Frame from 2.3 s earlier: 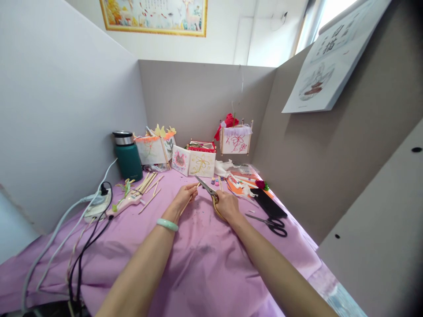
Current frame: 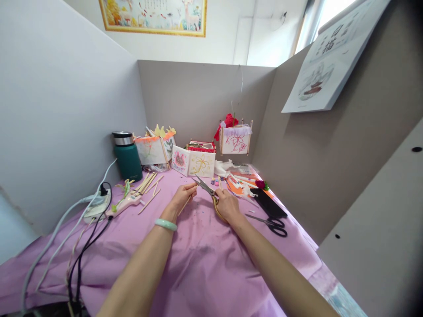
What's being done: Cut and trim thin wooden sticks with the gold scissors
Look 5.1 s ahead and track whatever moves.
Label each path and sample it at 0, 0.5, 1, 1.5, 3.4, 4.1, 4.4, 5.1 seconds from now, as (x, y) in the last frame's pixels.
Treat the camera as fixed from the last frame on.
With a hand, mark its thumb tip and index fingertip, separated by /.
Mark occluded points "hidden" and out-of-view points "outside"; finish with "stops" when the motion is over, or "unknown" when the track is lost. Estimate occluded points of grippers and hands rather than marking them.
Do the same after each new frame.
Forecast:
left hand: (199, 188)/(202, 186) (200, 188)/(202, 188) (201, 189)/(200, 192) (201, 189)/(202, 191) (194, 181)/(194, 181) (197, 184)/(198, 182) stops
right hand: (214, 197)/(215, 194) (215, 197)/(216, 193) (214, 196)/(215, 193) (215, 196)/(216, 193) (208, 191)/(212, 196) (209, 196)/(211, 190) stops

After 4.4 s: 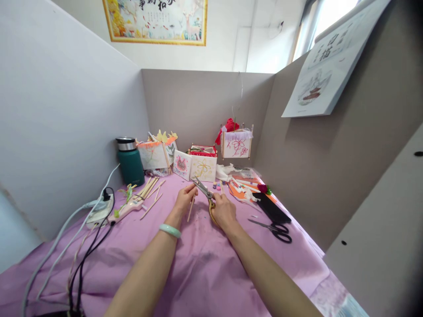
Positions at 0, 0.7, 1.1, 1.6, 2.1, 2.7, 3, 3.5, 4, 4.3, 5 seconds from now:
left hand: (199, 189)/(200, 186) (197, 191)/(200, 188) (197, 190)/(199, 185) (198, 189)/(199, 187) (197, 190)/(198, 190) (196, 190)/(198, 185) (196, 190)/(197, 191) (197, 191)/(198, 186) (196, 190)/(197, 187) (192, 193)/(196, 185) (194, 188)/(191, 181)

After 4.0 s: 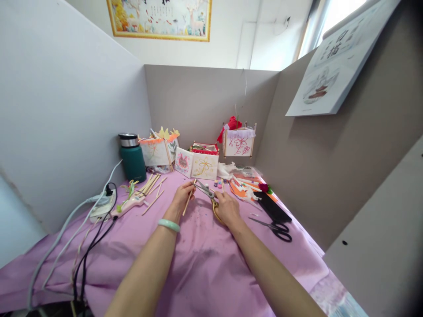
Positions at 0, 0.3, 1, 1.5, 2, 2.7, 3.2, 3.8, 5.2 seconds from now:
gold-handled scissors: (212, 195) (212, 195) (212, 196) (217, 192) (214, 194) (225, 189) (216, 192) (214, 192) (218, 188)
thin wooden stick: (189, 197) (189, 197) (190, 194) (198, 185) (199, 182) (203, 182) (199, 182) (199, 181) (206, 193)
left hand: (197, 188)/(198, 185) (193, 190)/(197, 183) (196, 185)/(193, 178) (200, 186)/(201, 185) (199, 188)/(197, 191) (202, 190)/(205, 185) (199, 188)/(201, 184) (199, 188)/(201, 184) (209, 194)/(212, 186)
right hand: (214, 200)/(215, 194) (214, 200)/(215, 195) (213, 201)/(214, 199) (218, 196)/(217, 195) (216, 198)/(218, 191) (228, 193)/(233, 191) (217, 197)/(222, 185) (219, 197)/(222, 186) (211, 192)/(212, 193)

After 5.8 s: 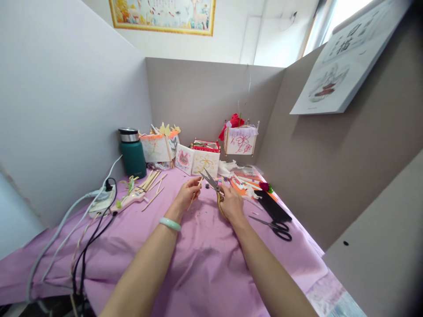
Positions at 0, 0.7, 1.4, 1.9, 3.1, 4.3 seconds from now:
thin wooden stick: (196, 192) (194, 188) (196, 184) stops
left hand: (203, 187)/(203, 180) (200, 186)/(201, 187) (201, 180)/(197, 189) (200, 181)/(200, 187) (200, 179)/(198, 187) (200, 184)/(200, 181)

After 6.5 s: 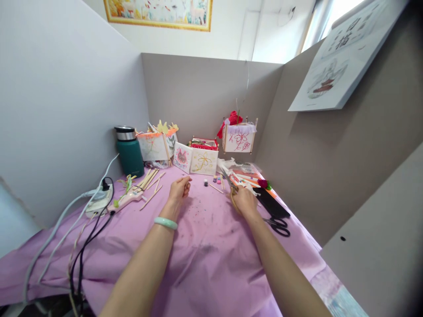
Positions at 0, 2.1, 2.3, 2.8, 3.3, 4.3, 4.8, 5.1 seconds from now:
gold-handled scissors: (233, 187) (248, 200) stops
thin wooden stick: (187, 184) (202, 190) (204, 188) hidden hidden hidden hidden hidden
bunch of thin wooden sticks: (154, 185) (164, 179) (178, 173) (201, 190) stops
left hand: (191, 177)/(191, 181) (167, 183)/(166, 183) (179, 178)/(178, 180) (206, 190)/(204, 191) (205, 191)/(203, 193) (203, 189)/(204, 189) stops
right hand: (229, 193)/(234, 192) (198, 198)/(195, 202) (201, 194)/(198, 200) (204, 194)/(201, 197) (199, 197)/(197, 200) (198, 198)/(197, 201) stops

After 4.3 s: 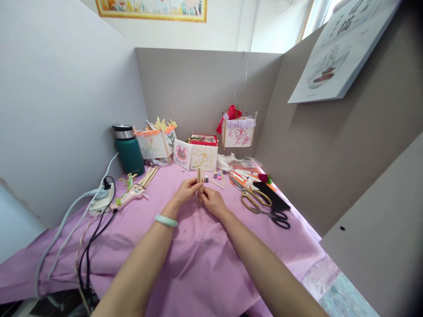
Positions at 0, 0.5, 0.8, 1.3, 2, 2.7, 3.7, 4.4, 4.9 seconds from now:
left hand: (204, 184)/(205, 184) (205, 185)/(205, 183) (205, 184)/(206, 182) (205, 184)/(207, 184) (203, 173)/(205, 176) (208, 174)/(208, 181) stops

